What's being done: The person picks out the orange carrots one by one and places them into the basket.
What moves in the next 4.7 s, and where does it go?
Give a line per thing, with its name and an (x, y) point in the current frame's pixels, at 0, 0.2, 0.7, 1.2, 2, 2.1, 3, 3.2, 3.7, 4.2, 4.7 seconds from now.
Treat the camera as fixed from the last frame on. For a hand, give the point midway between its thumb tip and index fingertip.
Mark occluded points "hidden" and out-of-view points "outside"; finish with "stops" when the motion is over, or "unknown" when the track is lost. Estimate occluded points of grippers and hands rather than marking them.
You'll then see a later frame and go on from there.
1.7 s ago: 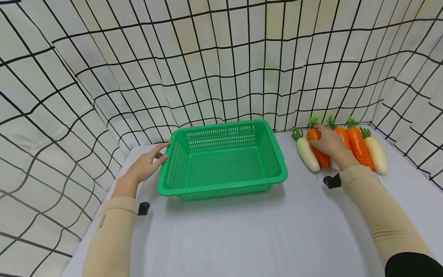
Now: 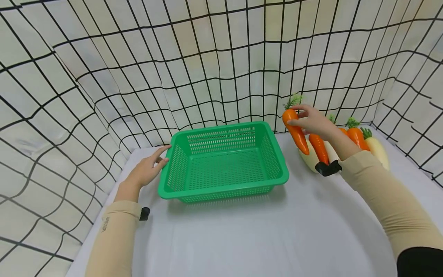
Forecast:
orange carrot with green top: (296, 130) (287, 130) (271, 128) (258, 127) (239, 137) (239, 139) (242, 157) (244, 160) (247, 163) stops
right hand: (280, 115) (271, 115) (254, 114) (241, 113) (225, 123) (224, 125) (228, 146) (231, 148) (235, 152) (235, 152) (236, 145)

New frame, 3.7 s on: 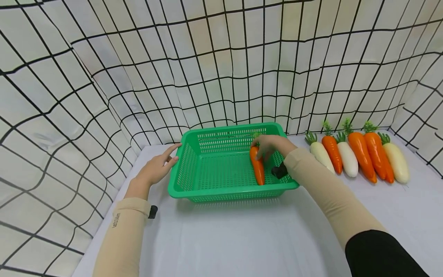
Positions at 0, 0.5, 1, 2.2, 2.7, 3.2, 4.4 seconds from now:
right hand: (245, 153) (245, 153) (247, 146) (298, 126) (323, 131) (347, 135) (364, 138)

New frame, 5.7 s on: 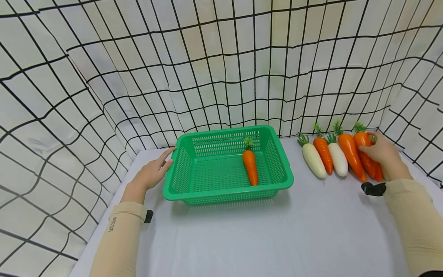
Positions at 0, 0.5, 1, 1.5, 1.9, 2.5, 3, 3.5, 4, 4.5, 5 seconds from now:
orange carrot with green top: (366, 153) (365, 142) (353, 139) (337, 130) (318, 127) (288, 123) (267, 121) (252, 121) (239, 132) (234, 143) (237, 153)
right hand: (355, 139) (359, 128) (349, 124) (334, 115) (311, 113) (282, 107) (260, 105) (245, 108) (230, 118) (222, 131) (223, 142)

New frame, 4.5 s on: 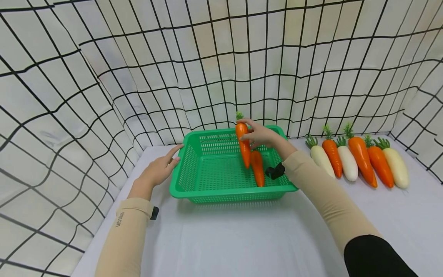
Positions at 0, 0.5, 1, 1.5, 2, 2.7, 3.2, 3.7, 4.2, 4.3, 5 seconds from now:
orange carrot with green top: (244, 143) (245, 153) (242, 156) (242, 158) (242, 163) (246, 167) stops
right hand: (230, 130) (231, 141) (233, 143) (232, 145) (230, 150) (232, 155) (236, 150) (249, 137) (278, 128) (285, 127) (328, 125)

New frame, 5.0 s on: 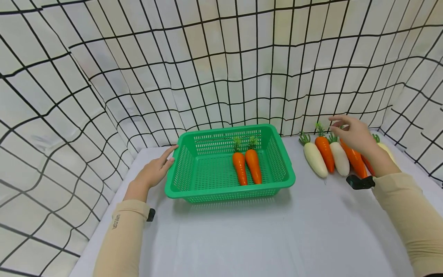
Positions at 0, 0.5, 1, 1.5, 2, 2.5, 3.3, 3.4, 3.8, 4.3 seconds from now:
orange carrot with green top: (354, 157) (354, 157) (354, 157) (355, 154) (356, 149) (344, 134) (304, 116) (299, 115) (278, 114) (256, 115)
right hand: (319, 123) (340, 132) (340, 139) (339, 139) (341, 131) (329, 116) (290, 101) (284, 101) (265, 100) (246, 102)

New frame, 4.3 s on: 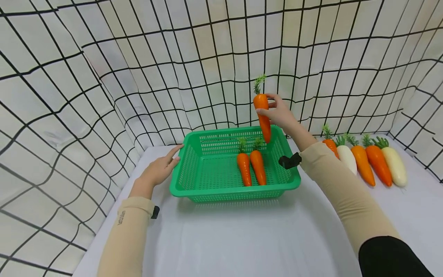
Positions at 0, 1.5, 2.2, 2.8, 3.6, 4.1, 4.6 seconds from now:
orange carrot with green top: (263, 116) (235, 139) (231, 153) (232, 169) stops
right hand: (253, 103) (221, 126) (216, 141) (221, 156) (222, 149) (235, 132) (269, 123)

